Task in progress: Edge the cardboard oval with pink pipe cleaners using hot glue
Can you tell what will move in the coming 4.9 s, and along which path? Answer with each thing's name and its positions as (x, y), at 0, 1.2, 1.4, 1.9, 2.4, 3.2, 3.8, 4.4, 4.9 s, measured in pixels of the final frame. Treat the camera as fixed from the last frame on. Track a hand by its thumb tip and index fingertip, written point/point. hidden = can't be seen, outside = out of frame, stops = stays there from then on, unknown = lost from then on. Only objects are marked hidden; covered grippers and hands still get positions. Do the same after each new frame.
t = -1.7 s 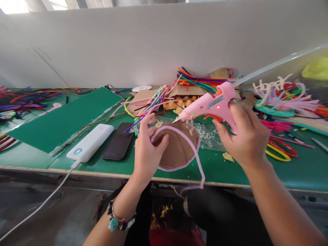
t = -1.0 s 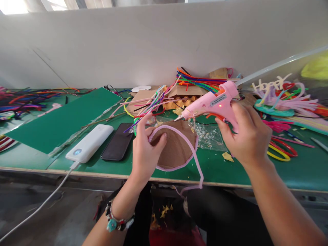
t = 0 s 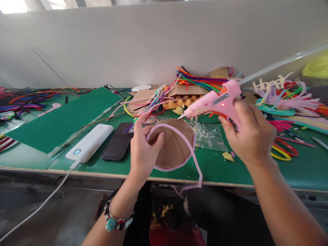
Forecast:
pink hot glue gun: (219, 102) (215, 125) stops
brown cardboard oval: (171, 145) (176, 143) (180, 141) (187, 145) (189, 142) (193, 142) (197, 145) (195, 151) (196, 152)
pink pipe cleaner: (186, 139) (189, 139) (191, 138) (189, 134) (187, 138) (193, 140) (197, 137) (195, 140) (196, 140)
left hand: (160, 135)/(150, 114) (164, 135)/(154, 116) (169, 137)/(164, 121) (179, 140)/(182, 137) (183, 144)/(188, 143) (186, 146)/(191, 146) (192, 148)/(195, 142) (187, 144)/(193, 139) (187, 145)/(194, 141)
right hand: (220, 118)/(226, 101) (226, 135)/(232, 129) (213, 136)/(221, 133) (201, 136)/(198, 140) (197, 135)/(201, 143) (207, 134)/(212, 142) (210, 131)/(213, 139) (203, 138)/(205, 148) (206, 136)/(207, 143)

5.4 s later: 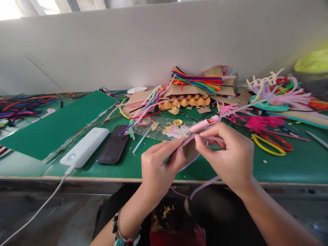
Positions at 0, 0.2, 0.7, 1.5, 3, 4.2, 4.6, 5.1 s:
pink pipe cleaner: (189, 139) (190, 139) (192, 138) (188, 139) (187, 132) (187, 127) (188, 127) (190, 126)
left hand: (178, 146)/(189, 141) (178, 147)/(189, 143) (178, 147)/(187, 145) (179, 142)/(182, 139) (180, 135)/(182, 136) (170, 135)/(172, 140) (168, 141)/(171, 143) (161, 131)/(166, 133)
right hand: (199, 135)/(204, 141) (200, 134)/(206, 141) (202, 134)/(207, 133) (199, 137)/(197, 143) (196, 134)/(191, 134) (198, 130)/(198, 124) (198, 129)/(196, 130) (202, 128)/(200, 129)

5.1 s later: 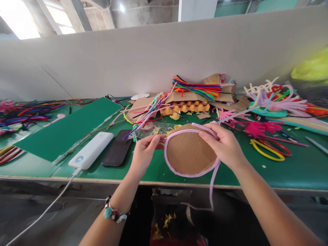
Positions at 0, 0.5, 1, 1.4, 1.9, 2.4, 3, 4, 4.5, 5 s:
pink hot glue gun: (214, 123) (214, 123) (214, 123) (214, 123) (214, 123) (214, 123) (214, 123) (214, 123) (214, 123) (208, 128)
brown cardboard oval: (191, 150) (199, 147) (205, 145) (206, 147) (207, 150) (197, 154) (188, 155) (187, 143) (184, 142) (185, 145)
pink pipe cleaner: (189, 131) (197, 127) (203, 125) (204, 127) (206, 132) (196, 135) (187, 132) (178, 151) (184, 154) (187, 168)
left hand: (161, 135)/(166, 137) (159, 134)/(156, 149) (168, 138)/(169, 140) (164, 132)/(160, 143) (162, 134)/(161, 137) (161, 134)/(165, 147) (174, 139)/(179, 141) (173, 145)/(181, 141) (170, 142)/(177, 137) (168, 142)/(176, 139)
right hand: (199, 132)/(198, 134) (208, 130)/(206, 130) (215, 129)/(213, 127) (216, 130)/(214, 127) (216, 134)/(213, 131) (206, 136)/(201, 132) (201, 137)/(200, 140) (183, 161)/(179, 159) (201, 152)/(191, 153) (209, 134)/(212, 129)

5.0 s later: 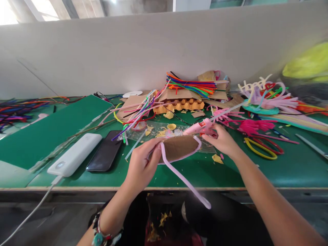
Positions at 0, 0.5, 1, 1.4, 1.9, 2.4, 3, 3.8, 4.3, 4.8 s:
pink hot glue gun: (202, 127) (234, 112) (217, 134) (211, 135) (210, 134) (211, 133) (212, 131) (215, 128) (216, 127) (217, 125)
brown cardboard oval: (177, 148) (171, 146) (169, 148) stops
pink pipe cleaner: (178, 174) (178, 162) (180, 162) (179, 161) stops
left hand: (159, 145)/(168, 142) (155, 142)/(163, 136) (157, 144)/(165, 138) stops
right hand: (204, 134)/(206, 128) (217, 123)/(227, 128) (202, 140)/(221, 157) (202, 140)/(219, 159) (204, 141)/(217, 157) (205, 141)/(217, 155) (208, 141)/(218, 152) (210, 139)/(220, 150) (210, 138)/(221, 148) (212, 138)/(223, 144)

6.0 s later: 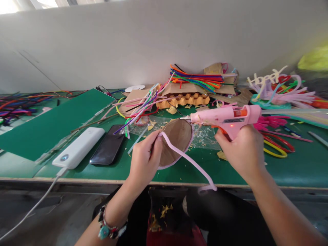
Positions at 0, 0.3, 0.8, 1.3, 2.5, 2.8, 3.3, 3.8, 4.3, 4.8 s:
pink hot glue gun: hidden (228, 117) (230, 117) (229, 117) hidden hidden hidden (223, 123) (218, 127) (215, 125)
brown cardboard oval: (172, 143) (172, 143) (172, 143) (172, 143) (173, 144) (173, 144) (172, 143) (166, 141) (166, 137) (167, 138)
pink pipe cleaner: (183, 154) (183, 155) (183, 155) (183, 155) (185, 154) (185, 154) (181, 154) (177, 153) stops
left hand: (159, 137)/(167, 133) (159, 137)/(167, 134) (159, 137)/(166, 134) (159, 138)/(166, 134) (161, 137)/(169, 133) (161, 137)/(169, 133) (157, 136)/(164, 132) (151, 133)/(156, 129) stops
right hand: (219, 129)/(232, 139) (219, 130)/(234, 137) (222, 131)/(236, 135) (222, 130)/(237, 135) (215, 134)/(226, 141) (214, 135)/(224, 143) (212, 128)/(234, 141) (215, 131)/(221, 129) (212, 133)/(217, 129) (223, 142)/(232, 137)

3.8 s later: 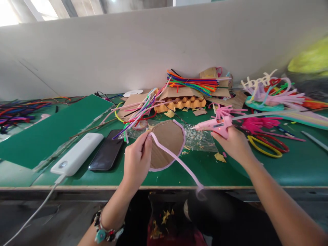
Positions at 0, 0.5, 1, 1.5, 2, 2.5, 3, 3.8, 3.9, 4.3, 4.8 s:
pink hot glue gun: (216, 126) (212, 130) (209, 129) stops
brown cardboard oval: (163, 145) (163, 141) (164, 142) (174, 140) (176, 140) (175, 139) (176, 139) (176, 143) stops
pink pipe cleaner: (174, 156) (173, 157) (173, 158) (176, 156) (177, 145) (174, 142) (174, 141) (175, 141) stops
left hand: (149, 138)/(154, 133) (148, 138)/(153, 132) (149, 138)/(154, 134) (161, 145)/(165, 138) (165, 148)/(170, 140) (163, 149)/(169, 140) (166, 150)/(171, 141) (167, 151)/(174, 142) stops
right hand: (212, 133)/(217, 131) (209, 135)/(214, 132) (220, 144)/(228, 139) (175, 164)/(175, 154) (185, 148)/(184, 149) (179, 141)/(184, 148) (180, 140)/(182, 147) (183, 139)/(183, 143) (184, 138)/(185, 143) (185, 137)/(189, 145) (187, 137)/(188, 142)

